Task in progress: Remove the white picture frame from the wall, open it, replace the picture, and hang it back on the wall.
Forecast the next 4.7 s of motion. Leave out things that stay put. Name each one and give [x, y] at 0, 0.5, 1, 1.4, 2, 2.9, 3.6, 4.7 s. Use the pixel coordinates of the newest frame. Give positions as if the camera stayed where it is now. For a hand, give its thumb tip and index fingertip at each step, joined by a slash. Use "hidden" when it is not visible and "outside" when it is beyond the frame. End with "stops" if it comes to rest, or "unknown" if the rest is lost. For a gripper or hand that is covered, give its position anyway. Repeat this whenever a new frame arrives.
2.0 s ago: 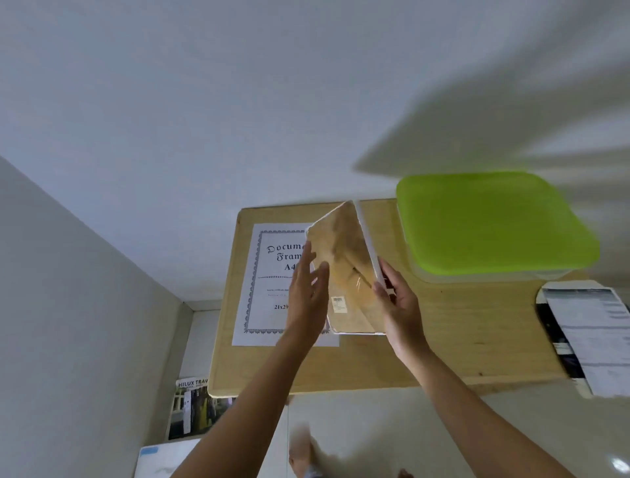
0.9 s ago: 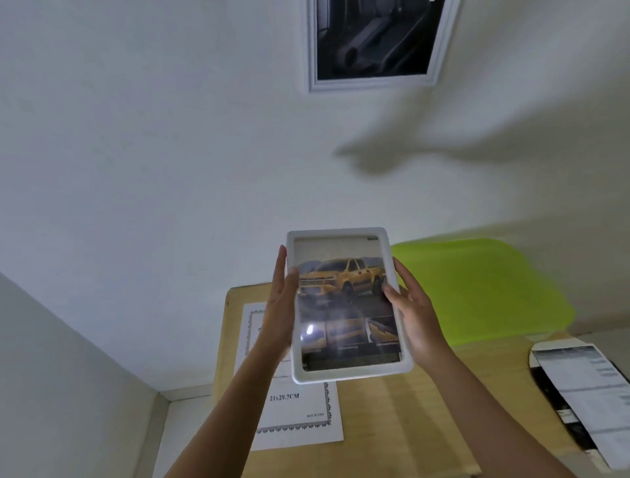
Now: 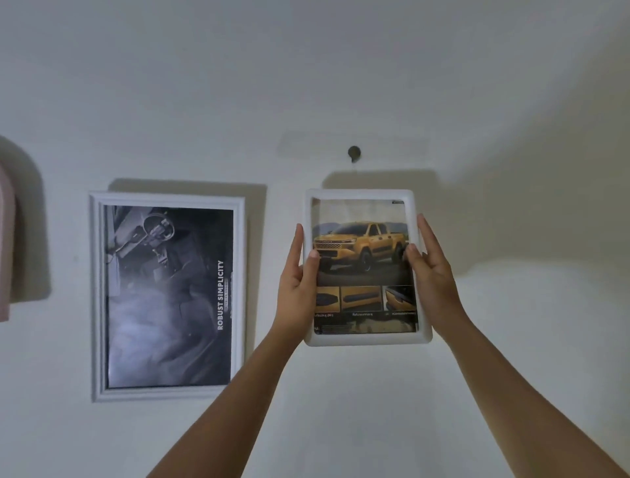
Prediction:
small white frame with yellow truck picture: [364, 266] [362, 222] [365, 228] [365, 228] [365, 239] [360, 228] [363, 227] [357, 226]
left hand: [314, 250]/[300, 220] [322, 206]/[308, 179] [325, 213]/[314, 186] [324, 214]/[312, 186] [323, 223]/[312, 196] [321, 217]/[305, 189] [329, 239]/[309, 206] [320, 266]/[304, 231]
right hand: [413, 242]/[420, 212] [407, 204]/[414, 178] [409, 212]/[416, 185] [411, 211]/[418, 184] [410, 222]/[419, 196] [403, 208]/[412, 179] [406, 229]/[418, 199] [401, 259]/[411, 231]

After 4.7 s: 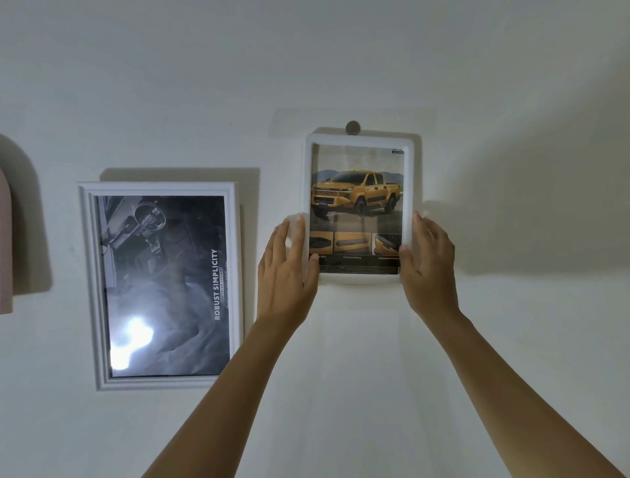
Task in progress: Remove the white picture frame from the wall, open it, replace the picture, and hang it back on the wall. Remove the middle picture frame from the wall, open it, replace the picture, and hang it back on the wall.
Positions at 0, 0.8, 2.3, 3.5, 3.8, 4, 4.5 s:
large white rectangular picture frame: [161, 284] [161, 284] outside hidden outside outside outside
double-sided car brochure picture: [163, 284] [163, 284] outside hidden hidden hidden hidden
left hand: [315, 252]/[299, 216] [132, 277]/[114, 239] outside outside outside outside outside
right hand: [406, 244]/[417, 212] [235, 288]/[250, 250] outside outside unknown

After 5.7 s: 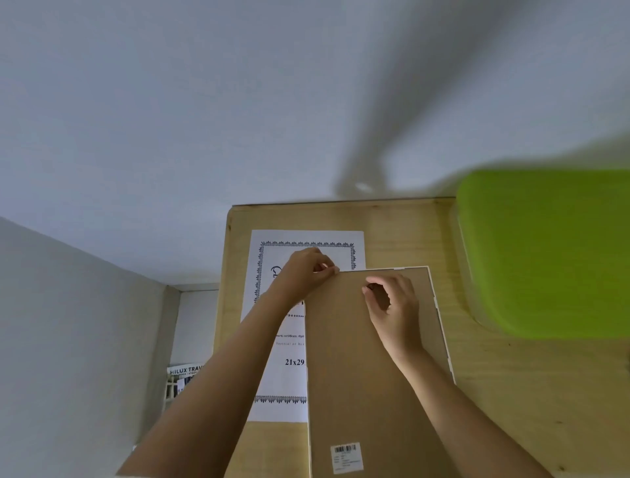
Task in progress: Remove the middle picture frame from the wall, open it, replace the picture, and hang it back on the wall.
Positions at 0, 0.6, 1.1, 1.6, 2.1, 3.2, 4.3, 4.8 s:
brown backing board: [378, 367] [376, 364] [375, 372] [379, 374] [379, 375] [375, 372] [323, 343] [406, 458]
left hand: [336, 266]/[334, 269] [334, 266]/[333, 268] [315, 268]/[316, 259] [299, 306]/[301, 288] [301, 309]/[301, 292] [293, 361]/[294, 341] [262, 338]/[242, 306] [334, 452]/[304, 410]
right hand: [369, 289]/[369, 282] [376, 290]/[369, 287] [376, 290]/[369, 287] [374, 290]/[368, 287] [375, 290]/[368, 287] [369, 286]/[365, 283] [377, 296]/[383, 273] [464, 417]/[469, 370]

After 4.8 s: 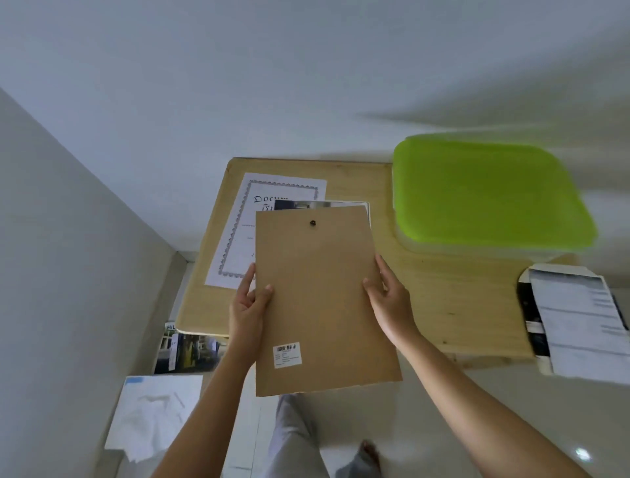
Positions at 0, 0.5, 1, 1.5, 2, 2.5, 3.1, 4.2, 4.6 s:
large white rectangular picture frame: [330, 204] [330, 204] [330, 204] [330, 204] [330, 204] [330, 204] [330, 204] [311, 269] [314, 272]
brown backing board: [321, 296] [444, 369] [460, 344] [455, 340] stops
double-sided car brochure picture: [305, 205] [305, 205] [305, 205] [305, 205] [305, 205] [305, 205] [305, 205] [301, 267] [303, 266]
left hand: [271, 286]/[257, 264] [391, 350]/[374, 316] [424, 356]/[408, 326] [430, 343]/[415, 308] [448, 340]/[419, 299] [450, 344]/[421, 300] [318, 294]/[300, 266] [287, 311]/[271, 277] [287, 311]/[272, 278]
right hand: [368, 279]/[379, 253] [497, 359]/[506, 333] [494, 349]/[511, 326] [493, 350]/[507, 331] [463, 336]/[479, 307] [460, 336]/[479, 306] [367, 298]/[383, 267] [321, 304]/[360, 283] [330, 307]/[355, 286]

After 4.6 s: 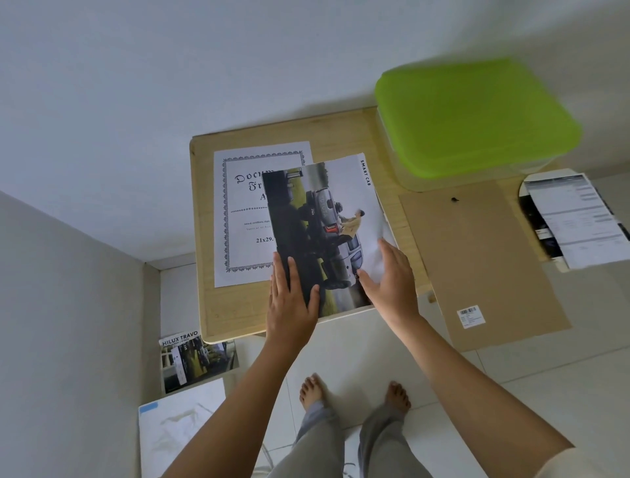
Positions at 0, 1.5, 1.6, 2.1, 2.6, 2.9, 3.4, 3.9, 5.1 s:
large white rectangular picture frame: [335, 239] [337, 241] [337, 241] [337, 241] [337, 241] [337, 241] [337, 241] [337, 241] [343, 226]
double-sided car brochure picture: [329, 235] [334, 214] [336, 207] [449, 197] [548, 253] [536, 242] [537, 240] [540, 215] [540, 215]
left hand: [319, 286]/[290, 258] [315, 272]/[288, 247] [316, 265]/[289, 240] [452, 248]/[414, 215] [592, 287]/[553, 259] [589, 272]/[552, 247] [586, 259]/[555, 237] [425, 236]/[395, 212] [221, 261]/[194, 241]
right hand: [360, 269]/[379, 241] [396, 256]/[401, 218] [399, 252]/[407, 212] [559, 249]/[576, 205] outside outside outside [479, 234]/[486, 203] [285, 231]/[284, 204]

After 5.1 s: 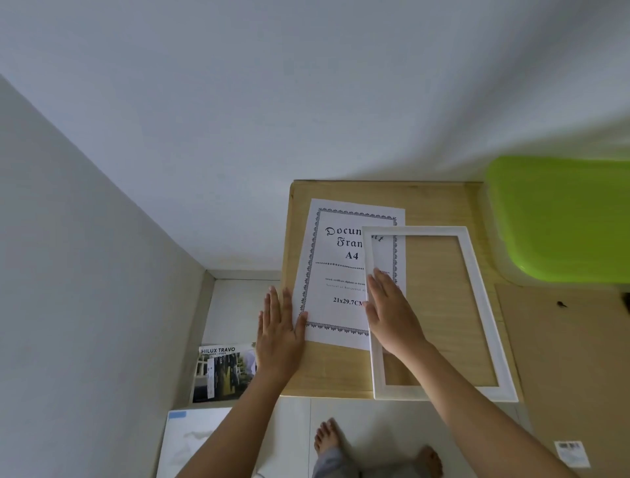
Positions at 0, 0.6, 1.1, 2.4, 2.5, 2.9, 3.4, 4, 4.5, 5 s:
large white rectangular picture frame: [429, 306] [434, 305] [428, 303] [431, 306] [431, 306] [431, 306] [431, 306] [431, 306] [443, 298] [413, 312]
white "Document Frame A4" sheet: [349, 271] [342, 283] [320, 300] [299, 290] [315, 291] [362, 273] [407, 298] [417, 302] [419, 301] [395, 312]
left hand: [305, 315]/[281, 285] [326, 314]/[310, 284] [290, 310]/[259, 290] [272, 266]/[268, 249] [304, 262]/[303, 243] [372, 276]/[374, 257] [423, 300]/[417, 285] [425, 328]/[405, 304] [412, 315]/[375, 284] [379, 328]/[346, 292]
right hand: [368, 297]/[372, 269] [375, 300]/[376, 272] [370, 297]/[371, 271] [366, 273]/[365, 248] [361, 244]/[360, 220] [372, 219]/[376, 179] [479, 265]/[455, 246] [458, 295]/[458, 265] [460, 295]/[466, 270] [434, 314]/[446, 286]

